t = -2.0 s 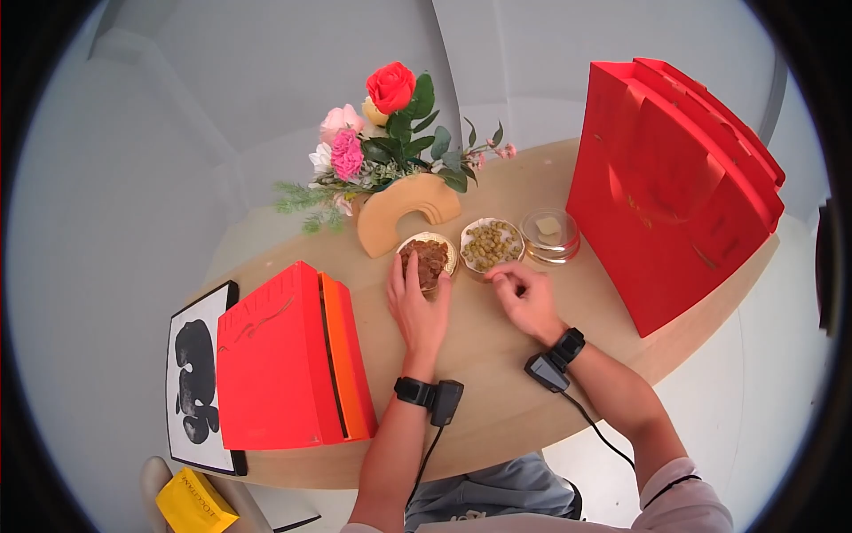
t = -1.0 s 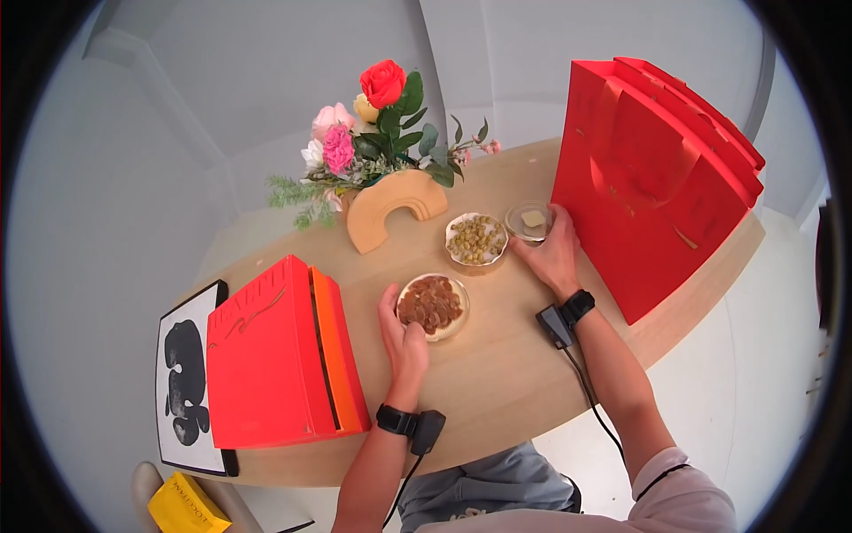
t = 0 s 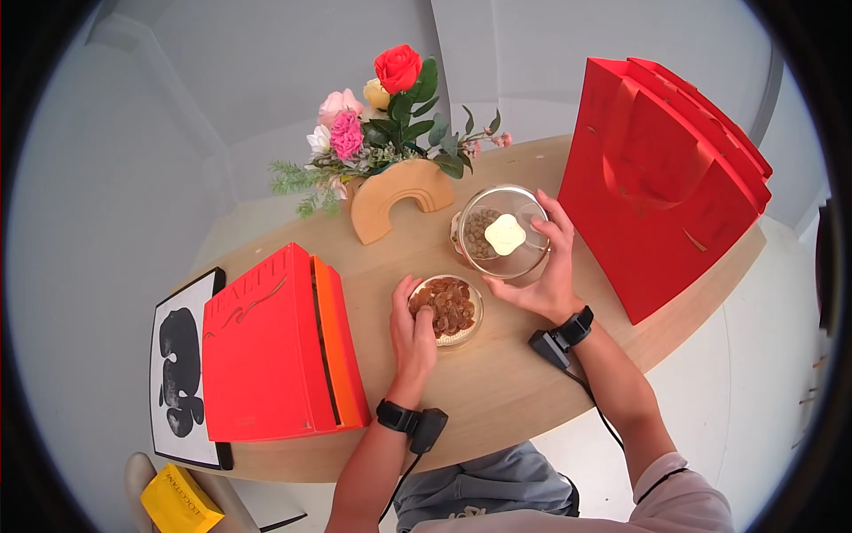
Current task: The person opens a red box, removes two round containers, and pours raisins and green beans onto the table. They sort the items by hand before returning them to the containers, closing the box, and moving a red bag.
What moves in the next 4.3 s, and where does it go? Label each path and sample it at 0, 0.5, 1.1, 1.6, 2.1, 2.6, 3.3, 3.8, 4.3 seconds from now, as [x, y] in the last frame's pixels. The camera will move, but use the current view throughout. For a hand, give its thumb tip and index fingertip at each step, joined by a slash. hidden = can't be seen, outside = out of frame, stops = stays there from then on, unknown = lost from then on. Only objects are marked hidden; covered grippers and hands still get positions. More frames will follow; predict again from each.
clear round lid with gold label: [505, 233] [501, 241] [489, 223] [479, 226] [478, 228] [474, 232] stops
right hand: [491, 272]/[534, 215] [486, 284]/[530, 227] [476, 265]/[513, 207] [468, 262]/[499, 209] [468, 265]/[499, 210] [465, 275]/[495, 211] [479, 249]/[482, 221] [519, 236]/[535, 208] [514, 245]/[541, 210]

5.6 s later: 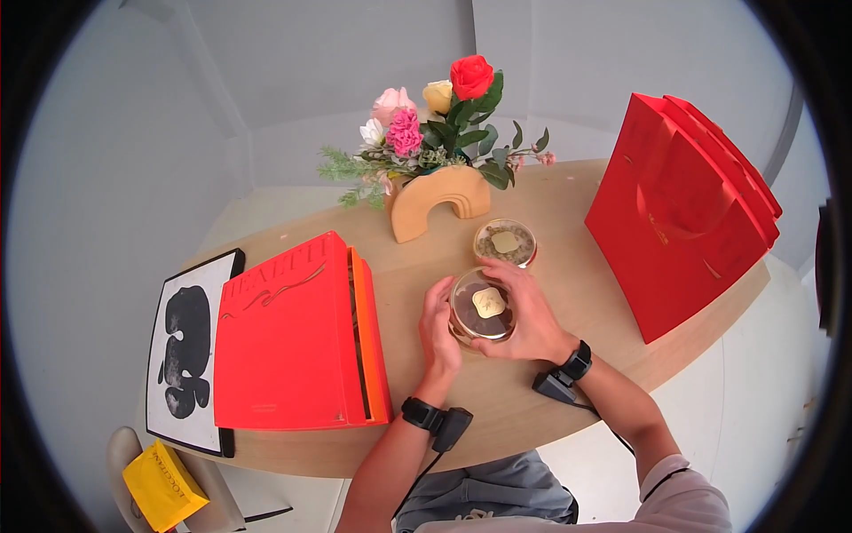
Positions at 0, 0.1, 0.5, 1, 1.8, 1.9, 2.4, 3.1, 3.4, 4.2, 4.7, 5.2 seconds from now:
clear round lid with gold label: [486, 304] [481, 311] [478, 313] [474, 314] [471, 313] [468, 313] [472, 317] [480, 297] stops
left hand: [444, 304]/[448, 277] [444, 303]/[450, 277] [450, 301]/[456, 279] [447, 304]/[456, 286] [445, 300]/[429, 281] [439, 300]/[423, 281] [419, 302]/[417, 285] [416, 297]/[436, 271] [428, 291]/[463, 273] [418, 293]/[461, 279] [432, 295]/[473, 284] [430, 296]/[471, 282]
right hand: [479, 342]/[486, 273] [478, 347]/[482, 277] [475, 319]/[484, 278] [481, 304]/[483, 281] [507, 311]/[497, 271] [508, 312]/[498, 275] [483, 362]/[486, 276] [487, 350]/[503, 272] [492, 342]/[500, 274] [489, 320]/[505, 276] [489, 321]/[503, 279] [489, 322]/[501, 283]

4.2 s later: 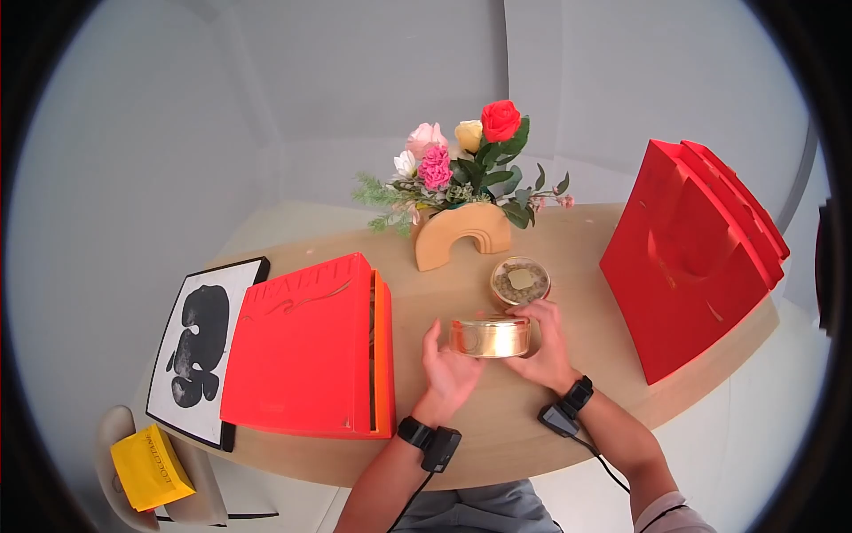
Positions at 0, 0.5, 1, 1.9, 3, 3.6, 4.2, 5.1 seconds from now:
left hand: [434, 319]/[476, 310] [447, 322]/[486, 315] [445, 323]/[485, 313] [438, 323]/[471, 314] [438, 320]/[479, 314] [440, 322]/[473, 312] [452, 321]/[475, 311] [449, 321]/[475, 313]

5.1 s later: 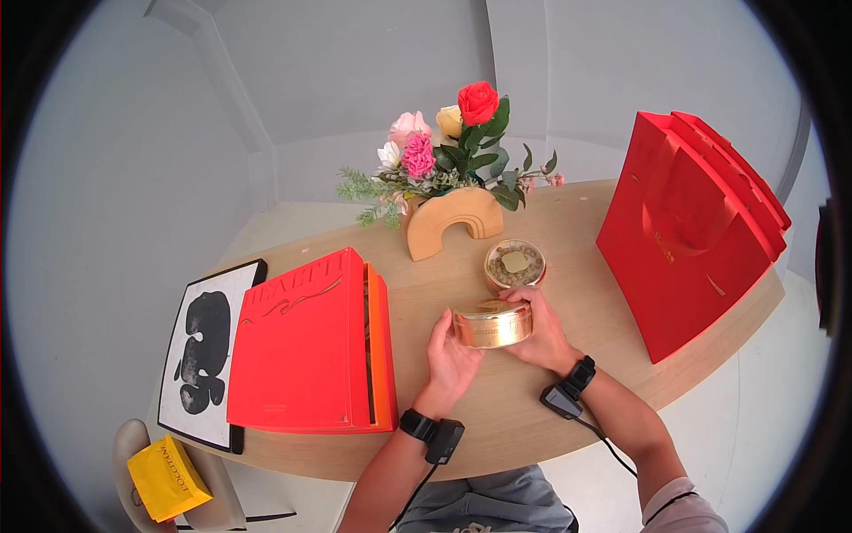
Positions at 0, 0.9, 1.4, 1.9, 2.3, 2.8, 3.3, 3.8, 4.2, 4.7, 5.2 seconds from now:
round gold container of raisins: [493, 326] [487, 316] [488, 317] [489, 321] [482, 330] [497, 341] [502, 341] [466, 324] [476, 347] stops
round gold container of green beans: [514, 266] [514, 266] [514, 266] [514, 266] [514, 268] [521, 272] [528, 270] [509, 300] [491, 315] stops
clear round lid with gold label: [515, 261] [515, 261] [515, 261] [515, 261] [513, 262] [520, 266] [528, 262] [510, 293] [491, 309] stops
clear round lid with gold label: [491, 306] [481, 298] [483, 299] [483, 305] [469, 316] [493, 325] [498, 326] [460, 311] hidden hidden hidden
left hand: [443, 309]/[469, 299] [441, 308]/[457, 305] [446, 307]/[454, 304] [454, 320]/[455, 304] [445, 324]/[453, 303] [467, 327]/[466, 308] [476, 328]/[474, 310] [465, 318]/[444, 293] [438, 316]/[453, 296] [441, 316]/[452, 296] [457, 315]/[455, 295]
right hand: [492, 338]/[512, 297] [506, 338]/[510, 275] [499, 333]/[508, 274] [521, 307]/[530, 270] [513, 306]/[531, 258] [514, 302]/[541, 263] [516, 299]/[541, 260] [499, 342]/[533, 287] [490, 358]/[514, 295] [486, 360]/[509, 281] [488, 359]/[508, 278]

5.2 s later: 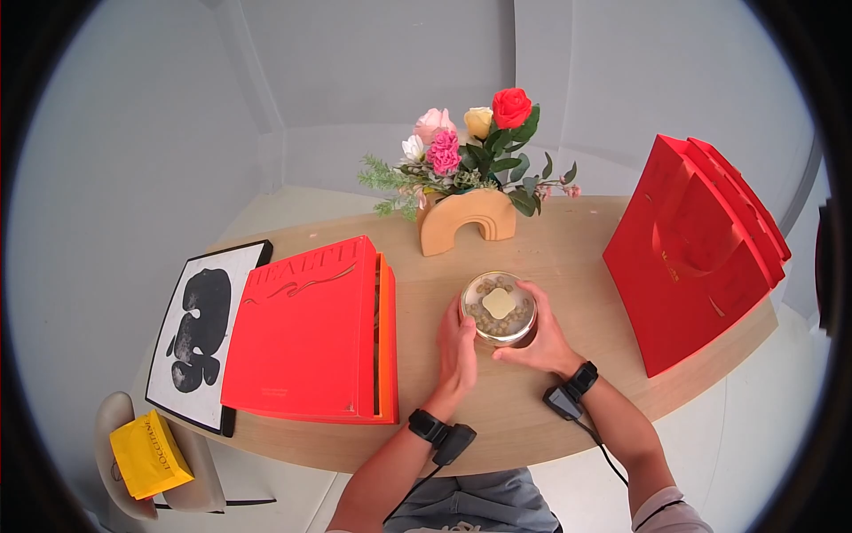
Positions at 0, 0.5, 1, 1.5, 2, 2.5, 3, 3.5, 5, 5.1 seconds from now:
left hand: [470, 313]/[466, 293] [467, 314]/[456, 292] [464, 313]/[458, 294] [482, 316]/[457, 294] [472, 318]/[457, 292] [463, 317]/[455, 293] [461, 315]/[452, 295] [462, 315]/[452, 296] [238, 380]/[213, 371] [228, 377]/[212, 380]
right hand: [493, 359]/[520, 281] [520, 326]/[533, 266] [536, 290]/[519, 276] [539, 289]/[523, 279] [500, 361]/[515, 276] [502, 356]/[519, 271] [505, 355]/[521, 271] [503, 366]/[514, 277] stops

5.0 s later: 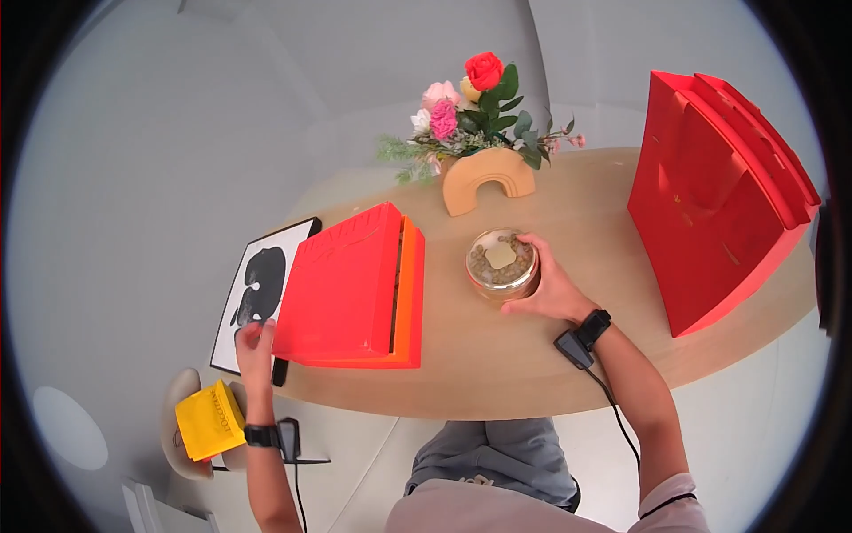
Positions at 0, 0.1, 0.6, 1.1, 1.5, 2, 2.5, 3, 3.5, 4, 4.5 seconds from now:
red box lid: [339, 286] [339, 286] [341, 288] [378, 294] [374, 296] [348, 290] [311, 315] [277, 317] [294, 310] stops
orange box base with insert: [406, 300] [406, 300] [406, 299] [449, 302] [386, 300] stops
left hand: [281, 330]/[263, 326] [274, 329]/[264, 335] [284, 332]/[292, 333] [311, 345]/[316, 341] [296, 321]/[312, 330] [252, 303]/[268, 301] [239, 337]/[252, 330] [218, 357]/[228, 346] [232, 339]/[243, 332] [250, 335]/[257, 343] [268, 282]/[266, 277]

